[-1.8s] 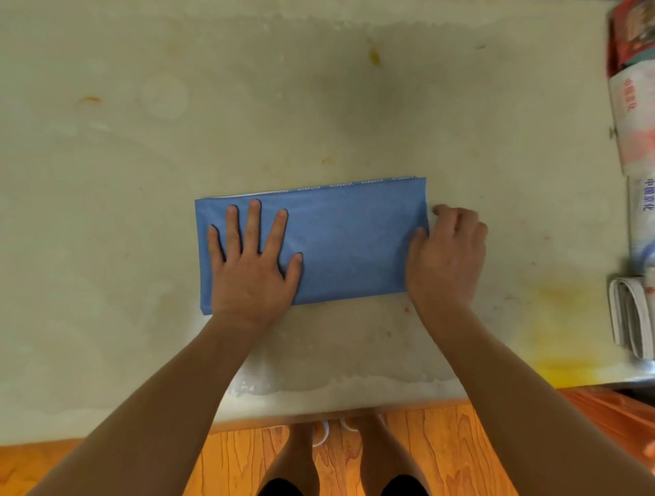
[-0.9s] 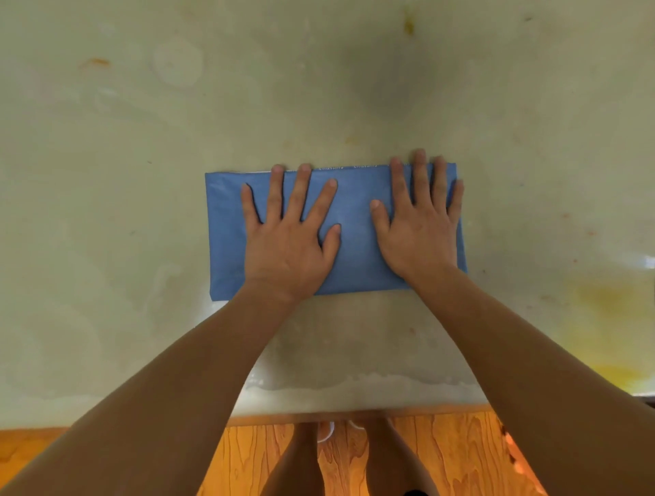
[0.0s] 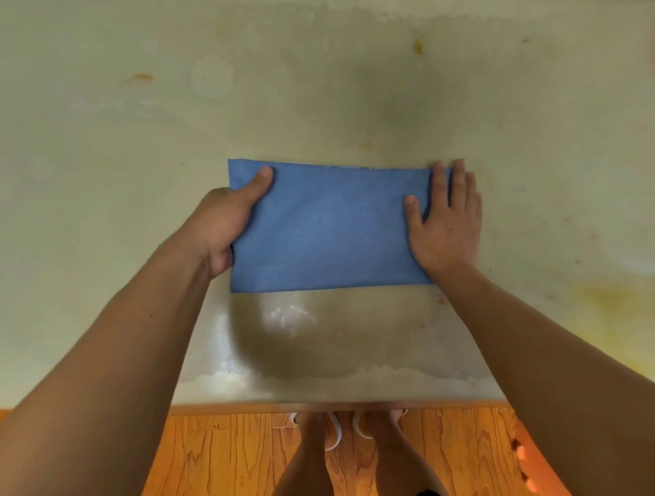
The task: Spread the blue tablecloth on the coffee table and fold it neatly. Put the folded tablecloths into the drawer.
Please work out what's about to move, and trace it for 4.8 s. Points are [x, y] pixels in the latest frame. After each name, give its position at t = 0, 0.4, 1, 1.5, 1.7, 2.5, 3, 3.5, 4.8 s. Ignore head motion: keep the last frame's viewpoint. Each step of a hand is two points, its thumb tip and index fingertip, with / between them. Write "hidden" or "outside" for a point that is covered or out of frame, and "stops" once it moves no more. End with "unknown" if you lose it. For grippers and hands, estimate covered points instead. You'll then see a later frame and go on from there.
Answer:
blue folded tablecloth: [346, 227] [293, 273] [271, 303] [292, 276] stops
white wooden drawer: hidden hidden hidden hidden hidden [162, 424] [183, 386] outside hidden
left hand: [277, 171]/[284, 192] [162, 238]/[175, 233] [230, 303]/[216, 260] [231, 296]/[217, 254] [239, 343]/[227, 303] outside/[203, 474] [194, 380]/[190, 366] [165, 470]/[162, 475] [489, 426]/[496, 362]
right hand: [414, 196]/[444, 166] [463, 179]/[412, 203] [360, 258]/[369, 230] [326, 284]/[341, 242] [322, 320]/[335, 274] [293, 440]/[283, 397] [269, 403]/[254, 381] [264, 425]/[251, 392] outside

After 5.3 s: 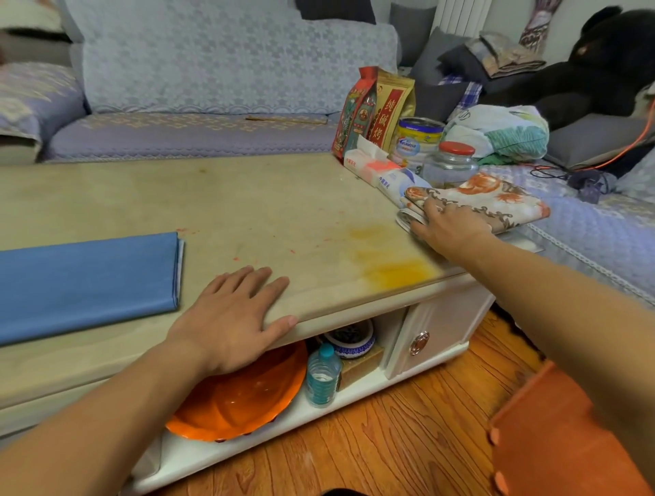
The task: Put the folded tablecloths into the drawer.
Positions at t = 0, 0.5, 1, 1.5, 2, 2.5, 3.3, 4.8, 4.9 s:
floral folded tablecloth: [481, 201] [477, 197] [346, 267] [341, 276] stops
white marble-pattern folded tablecloth: [461, 230] [461, 230] [461, 230] [461, 230] [467, 214] [476, 220] [481, 117] outside outside
left hand: [292, 313]/[286, 271] [291, 313]/[285, 270] [280, 316]/[277, 242] [297, 338]/[312, 279] [292, 336]/[311, 278] [293, 338]/[312, 281] [266, 268]/[255, 216] outside outside
right hand: [439, 230]/[415, 213] [463, 212]/[459, 199] [287, 293]/[287, 266] [427, 245]/[438, 213] [472, 227]/[440, 216] [466, 239]/[431, 221] [581, 85]/[590, 14] outside outside

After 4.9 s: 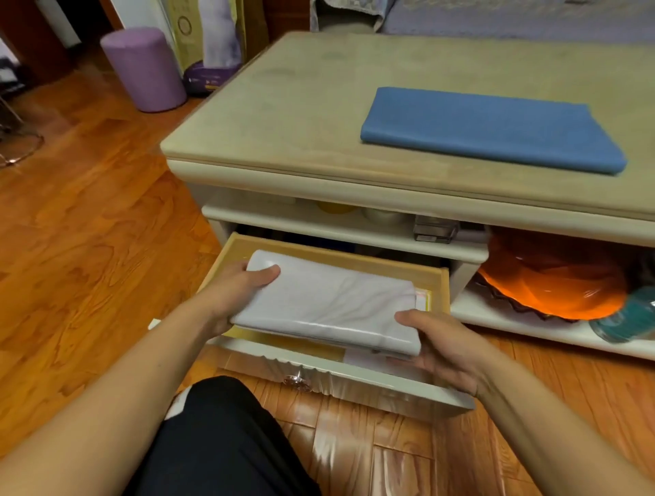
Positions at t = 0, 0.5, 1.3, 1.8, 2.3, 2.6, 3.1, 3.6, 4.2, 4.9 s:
blue folded tablecloth: [489, 128] [489, 128] [489, 128] [489, 128] [489, 128] [489, 128] [489, 128] [489, 128] [489, 128] [469, 127]
floral folded tablecloth: outside outside outside outside [378, 192] [400, 287] [347, 324] [335, 313] [354, 314] [354, 314]
white marble-pattern folded tablecloth: [327, 304] [291, 285] [309, 289] [320, 293] [265, 284] stops
left hand: [282, 269]/[281, 270] [299, 293]/[295, 267] [350, 295]/[351, 288] [363, 304]/[343, 296] [317, 345]/[332, 307] [282, 319]/[295, 302] [308, 304]/[294, 304] [286, 302]/[274, 281] [308, 317]/[322, 280] [307, 305]/[322, 272]
right hand: [392, 320]/[380, 315] [338, 299]/[344, 303] outside outside [410, 202]/[396, 175] [345, 209]/[350, 192] [319, 257]/[324, 237] [330, 308]/[335, 276] [417, 242]/[407, 232] [571, 139]/[593, 141]

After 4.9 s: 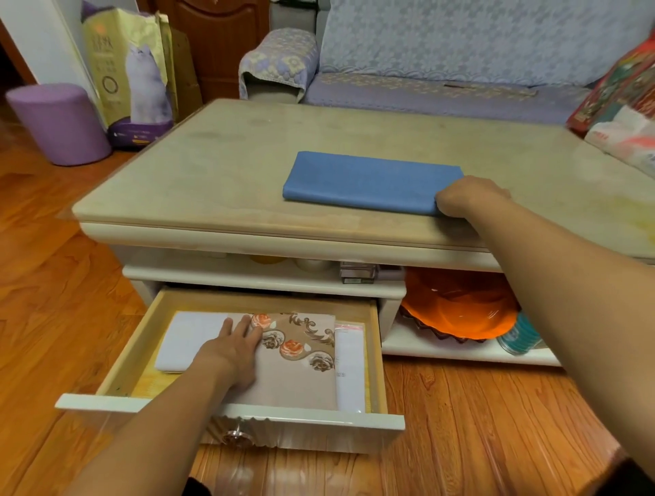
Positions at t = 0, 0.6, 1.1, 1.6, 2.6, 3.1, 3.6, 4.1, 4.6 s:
blue folded tablecloth: [377, 183] [382, 185] [377, 182] [399, 222] [263, 305] [261, 353] [266, 329] [266, 329] hidden
white wooden drawer: [237, 417] [237, 417] [237, 417] [237, 417] [237, 417] [237, 417] [237, 417] [259, 353] [277, 313]
left hand: [243, 360]/[258, 323] [248, 357]/[259, 321] [246, 358]/[257, 324] [252, 348]/[257, 326] [158, 302]/[185, 287] [240, 353]/[226, 318] [240, 342]/[231, 342] [261, 357]/[250, 357] [293, 313]/[271, 292]
right hand: [447, 194]/[464, 195] [466, 186]/[479, 192] [460, 189]/[463, 188] [462, 250]/[455, 244] [359, 327]/[341, 302] [273, 373]/[285, 337] [282, 342]/[292, 320] [301, 377]/[290, 364] [340, 320]/[342, 308]

